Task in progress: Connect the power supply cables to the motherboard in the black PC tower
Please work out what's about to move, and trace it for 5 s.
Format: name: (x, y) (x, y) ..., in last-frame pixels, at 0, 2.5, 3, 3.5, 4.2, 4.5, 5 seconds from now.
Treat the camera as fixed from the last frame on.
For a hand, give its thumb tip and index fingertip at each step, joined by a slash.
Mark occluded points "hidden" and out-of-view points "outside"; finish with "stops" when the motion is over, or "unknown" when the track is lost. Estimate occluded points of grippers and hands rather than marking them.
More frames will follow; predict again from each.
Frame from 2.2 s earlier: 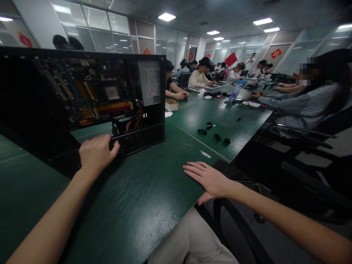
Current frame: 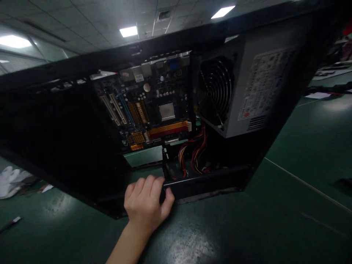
yellow, red and black cable bundle with white plugs: (199, 153) (199, 153) (199, 153) (199, 153) (188, 159) (183, 162) (172, 162)

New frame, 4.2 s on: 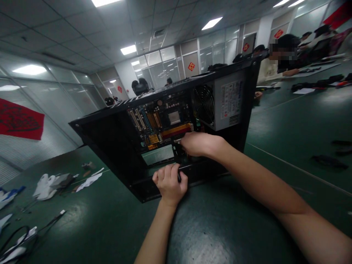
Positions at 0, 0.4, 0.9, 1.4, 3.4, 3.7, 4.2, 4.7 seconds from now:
yellow, red and black cable bundle with white plugs: (194, 151) (190, 154) (182, 152) (171, 150) (242, 175) (234, 179) stops
black motherboard power connector with multicolored wires: (190, 151) (190, 151) (190, 151) (190, 151) (186, 154) (179, 145) (186, 143) (206, 108)
left hand: (181, 172)/(179, 165) (180, 171)/(179, 166) (179, 171)/(179, 165) (179, 171)/(178, 166) (185, 152)/(179, 160) (179, 133)/(175, 143) (173, 121)/(167, 149) (191, 163)/(191, 158)
right hand: (187, 149)/(186, 149) (190, 151)/(194, 150) (180, 151)/(185, 149) (171, 123)/(168, 125) (214, 118)/(219, 134) (201, 115)/(208, 127) (179, 165)/(180, 158) (201, 89)/(202, 117)

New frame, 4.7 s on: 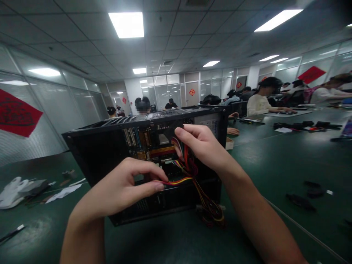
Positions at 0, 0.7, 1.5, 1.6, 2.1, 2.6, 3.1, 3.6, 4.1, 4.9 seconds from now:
black motherboard power connector with multicolored wires: (179, 143) (163, 151) (160, 157) (161, 157) (163, 161) (161, 156) (151, 149) (157, 153) (166, 161) (166, 164)
left hand: (163, 188)/(167, 183) (162, 163)/(158, 143) (159, 169)/(160, 145) (159, 170)/(160, 145) (161, 175)/(163, 147) (157, 166)/(161, 144) (148, 159)/(149, 139) (149, 156)/(152, 147) (161, 162)/(165, 157) (162, 164)/(163, 163)
right hand: (175, 129)/(178, 148) (165, 143)/(169, 160) (158, 170)/(153, 164) (159, 170)/(153, 165) (161, 174)/(154, 169) (159, 167)/(155, 165) (165, 146)/(154, 140) (164, 149)/(159, 148) (175, 164)/(174, 161) (174, 170)/(174, 166)

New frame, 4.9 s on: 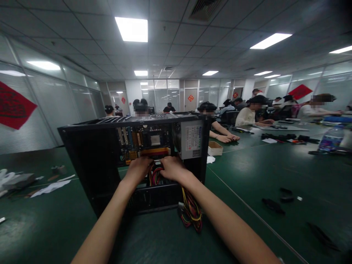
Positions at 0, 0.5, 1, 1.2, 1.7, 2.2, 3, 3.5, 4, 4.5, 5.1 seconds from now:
left hand: (152, 165)/(153, 164) (152, 165)/(152, 164) (149, 164)/(151, 164) (150, 164)/(152, 163) (151, 165)/(152, 162) (151, 165)/(155, 162) (152, 162)/(153, 164) (154, 174)/(151, 178) (157, 175)/(152, 178) stops
right hand: (162, 170)/(163, 167) (162, 171)/(163, 166) (161, 171)/(163, 166) (161, 171)/(162, 167) (161, 170)/(161, 167) (161, 169)/(161, 166) (159, 164)/(159, 163) (161, 164)/(159, 162) (165, 166)/(160, 163) stops

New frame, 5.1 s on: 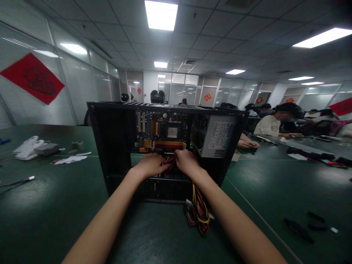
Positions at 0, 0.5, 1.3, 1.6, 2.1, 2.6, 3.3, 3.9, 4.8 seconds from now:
left hand: (169, 165)/(163, 168) (170, 165)/(165, 166) (169, 164)/(164, 166) (170, 165)/(165, 165) (170, 165)/(165, 166) (168, 165)/(165, 164) (170, 164)/(165, 165) (165, 155)/(165, 154) (166, 153)/(164, 155)

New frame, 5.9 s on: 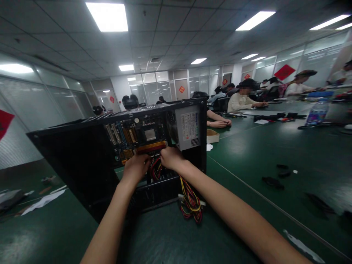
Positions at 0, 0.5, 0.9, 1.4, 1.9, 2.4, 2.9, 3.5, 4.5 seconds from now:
left hand: (149, 160)/(150, 159) (150, 163)/(152, 158) (148, 165)/(148, 164) (152, 167)/(150, 173) (137, 162)/(134, 151) stops
right hand: (161, 157)/(163, 157) (161, 157)/(163, 157) (161, 161)/(163, 161) (158, 164)/(160, 165) (164, 152)/(166, 147) (165, 149)/(165, 144) (167, 148)/(164, 145) stops

